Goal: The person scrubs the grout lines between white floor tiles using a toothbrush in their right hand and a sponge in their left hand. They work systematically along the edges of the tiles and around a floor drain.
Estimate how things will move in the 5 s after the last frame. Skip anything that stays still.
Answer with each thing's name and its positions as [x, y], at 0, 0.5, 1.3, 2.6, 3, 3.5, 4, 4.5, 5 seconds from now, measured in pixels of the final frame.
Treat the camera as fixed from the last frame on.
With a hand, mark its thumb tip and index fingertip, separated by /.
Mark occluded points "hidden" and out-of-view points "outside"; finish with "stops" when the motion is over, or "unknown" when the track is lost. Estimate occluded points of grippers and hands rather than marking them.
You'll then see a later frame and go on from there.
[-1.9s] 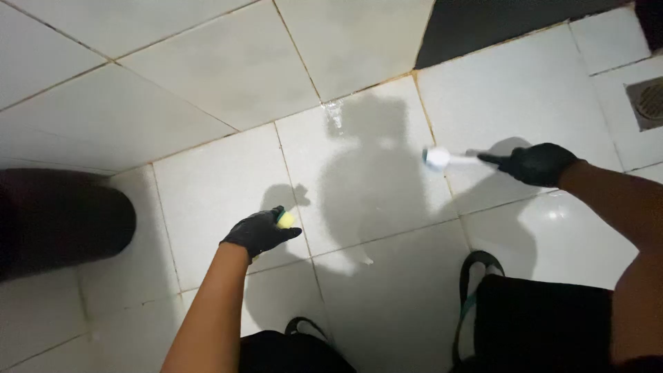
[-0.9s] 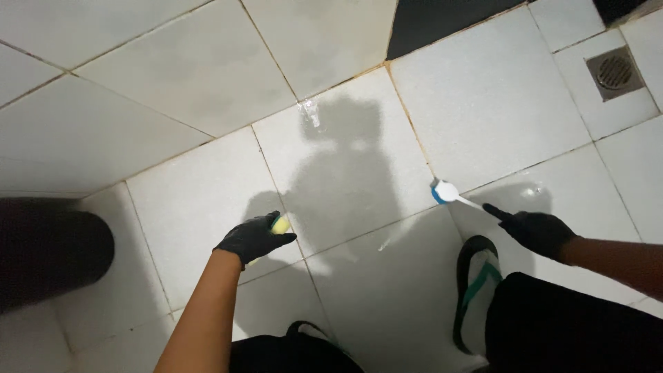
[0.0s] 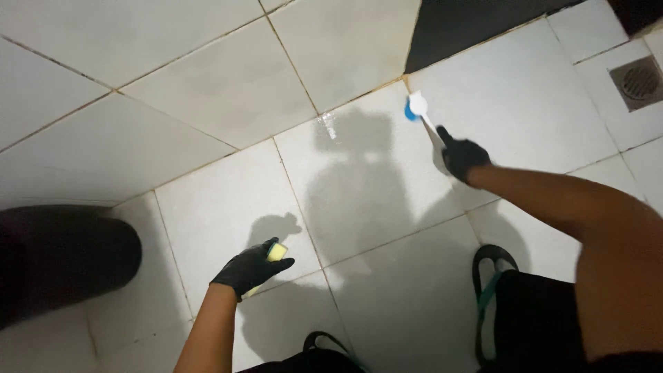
white scrub brush with blue bristles: [428, 121] [426, 112] [368, 111] [343, 143] [328, 164] [324, 231] [325, 190] [330, 184] [394, 226]
yellow and green sponge: [276, 252] [278, 253] [284, 247] [279, 243] [272, 245] [272, 238] [275, 237] [277, 235] [279, 230]
left hand: [293, 261]/[274, 241] [294, 266]/[276, 246] [302, 259]/[282, 237] [294, 255]/[273, 235] [288, 257]/[266, 238] [288, 251]/[266, 233] [291, 250]/[267, 230] [291, 250]/[269, 229] [294, 245]/[274, 224]
right hand: [443, 151]/[439, 126] [438, 160]/[444, 121] [383, 133]/[375, 145] [365, 165]/[366, 146] [354, 169]/[352, 161] [342, 226]/[356, 215] [336, 184]/[355, 183] [363, 189]/[366, 185] [408, 214]/[425, 201]

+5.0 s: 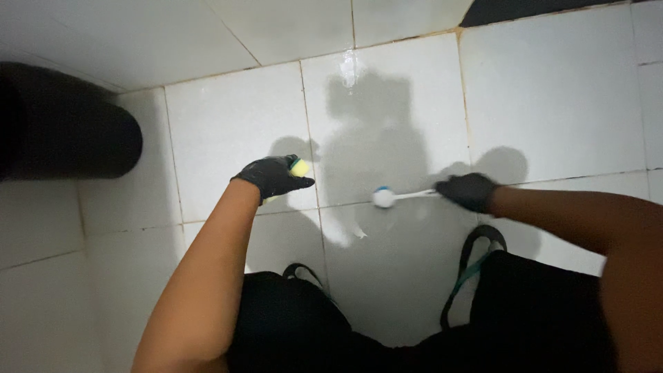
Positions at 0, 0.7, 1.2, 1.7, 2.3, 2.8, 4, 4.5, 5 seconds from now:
white scrub brush with blue bristles: [408, 195] [368, 209] [508, 180] [458, 68] [479, 177] [468, 140] [465, 192] [444, 59] [477, 188]
yellow and green sponge: [298, 168] [298, 166] [312, 163] [349, 148] [434, 127] [482, 78] [429, 82] [426, 73] [438, 81]
left hand: [311, 186]/[293, 162] [312, 184]/[293, 158] [326, 178]/[306, 156] [360, 163]/[342, 120] [459, 152]/[435, 93] [483, 102]/[506, 13] [428, 99]/[436, 48] [431, 92]/[428, 44] [444, 96]/[442, 53]
right hand: [427, 185]/[444, 178] [422, 205]/[424, 207] [547, 189]/[546, 210] [464, 96]/[472, 82] [495, 199]/[506, 188] [490, 157]/[489, 160] [477, 198]/[475, 200] [441, 76]/[449, 85] [496, 165]/[494, 182]

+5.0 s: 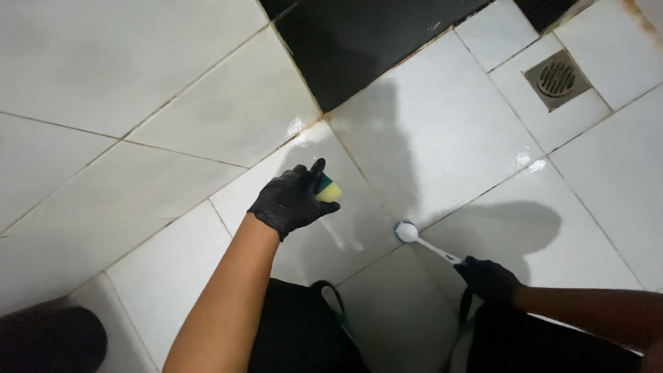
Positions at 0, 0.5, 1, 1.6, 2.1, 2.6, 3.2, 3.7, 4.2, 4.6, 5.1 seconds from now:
white scrub brush with blue bristles: [428, 246] [356, 129] [422, 90] [459, 74] [359, 131] [383, 113] [469, 68] [364, 129] [454, 68] [366, 154] [409, 113]
yellow and green sponge: [326, 190] [314, 197] [325, 206] [323, 204] [336, 201] [337, 201] [327, 207] [332, 211] [332, 213] [331, 206] [331, 202]
left hand: [336, 206]/[319, 160] [327, 211]/[310, 172] [338, 219]/[321, 183] [334, 219]/[320, 180] [347, 215]/[332, 174] [346, 212]/[331, 175] [338, 222]/[322, 182] [344, 225]/[329, 184] [342, 226]/[329, 188] [342, 220]/[327, 183] [341, 216]/[324, 178]
right hand: [433, 218]/[442, 230] [376, 144]/[383, 135] [425, 117]/[433, 123] [465, 91]/[471, 109] [377, 144]/[390, 140] [396, 140]/[403, 141] [473, 100]/[479, 102] [385, 142]/[398, 137] [454, 91]/[460, 106] [386, 170]/[400, 179] [423, 138]/[427, 144]

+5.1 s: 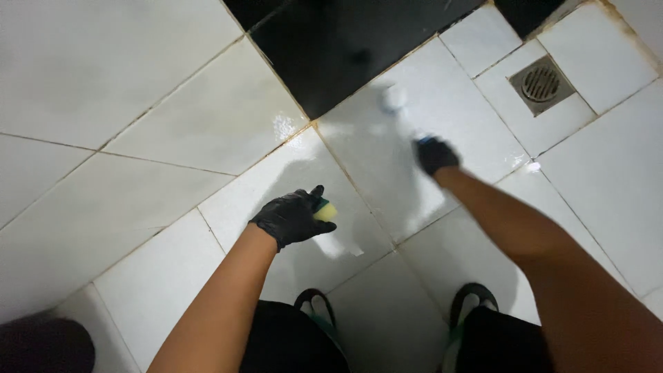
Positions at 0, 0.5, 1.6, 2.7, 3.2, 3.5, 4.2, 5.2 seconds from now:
white scrub brush with blue bristles: [404, 119] [492, 98] [409, 140] [454, 161] [407, 230] [518, 150] [536, 177] [435, 238]
left hand: [334, 224]/[318, 185] [338, 226]/[321, 185] [345, 219]/[328, 176] [330, 224]/[315, 181] [329, 222]/[317, 181] [324, 226]/[313, 187] [325, 220]/[313, 177] [329, 216]/[319, 176]
right hand: [418, 144]/[422, 150] [496, 118]/[510, 133] [424, 161]/[433, 172] [466, 179]/[479, 182] [442, 240]/[450, 232] [528, 185]/[541, 200] [546, 219]/[546, 206] [460, 256]/[473, 264]

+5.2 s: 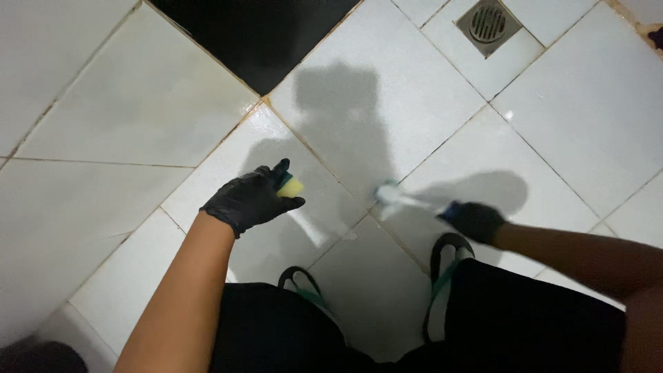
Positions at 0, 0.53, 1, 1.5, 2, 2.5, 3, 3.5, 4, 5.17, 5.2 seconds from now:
white scrub brush with blue bristles: [413, 202] [500, 131] [421, 195] [484, 147] [525, 99] [513, 100] [512, 104] [547, 88] [501, 84] [552, 78] [547, 76]
yellow and green sponge: [289, 185] [281, 192] [289, 192] [288, 195] [282, 193] [283, 201] [278, 205] [283, 198] [308, 166] [315, 155] [315, 155]
left hand: [299, 198]/[284, 159] [293, 203]/[278, 164] [302, 205]/[285, 163] [299, 209]/[285, 171] [295, 208]/[281, 172] [295, 215]/[280, 179] [291, 219]/[277, 183] [294, 211]/[282, 175] [318, 185]/[312, 132] [321, 171]/[318, 119] [322, 172]/[319, 120]
right hand: [439, 215]/[452, 221] [507, 157]/[527, 168] [451, 209]/[464, 199] [503, 165]/[514, 186] [535, 123]/[546, 150] [530, 137]/[528, 137] [527, 126]/[536, 141] [543, 113]/[554, 133] [509, 110]/[520, 127] [545, 104]/[556, 122] [539, 101]/[550, 119]

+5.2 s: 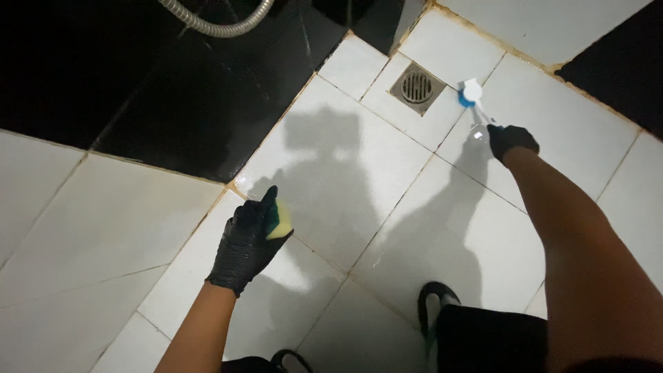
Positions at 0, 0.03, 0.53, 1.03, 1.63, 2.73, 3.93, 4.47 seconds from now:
white scrub brush with blue bristles: [480, 109] [475, 108] [477, 109] [460, 104] [423, 123] [422, 131] [392, 110] [387, 111]
yellow and green sponge: [278, 219] [278, 219] [259, 221] [362, 164] [351, 169] [396, 80] [325, 97] [319, 109]
left hand: [287, 231]/[274, 187] [288, 232]/[276, 187] [273, 230]/[256, 188] [354, 174]/[370, 125] [354, 181]/[350, 129] [414, 99]/[394, 35] [342, 118]/[322, 58] [351, 130]/[310, 67]
right hand: [480, 132]/[496, 144] [474, 130]/[490, 143] [484, 123]/[502, 133] [469, 119]/[478, 128] [440, 142]/[446, 151] [444, 150]/[450, 161] [409, 126]/[422, 134] [405, 126]/[417, 132]

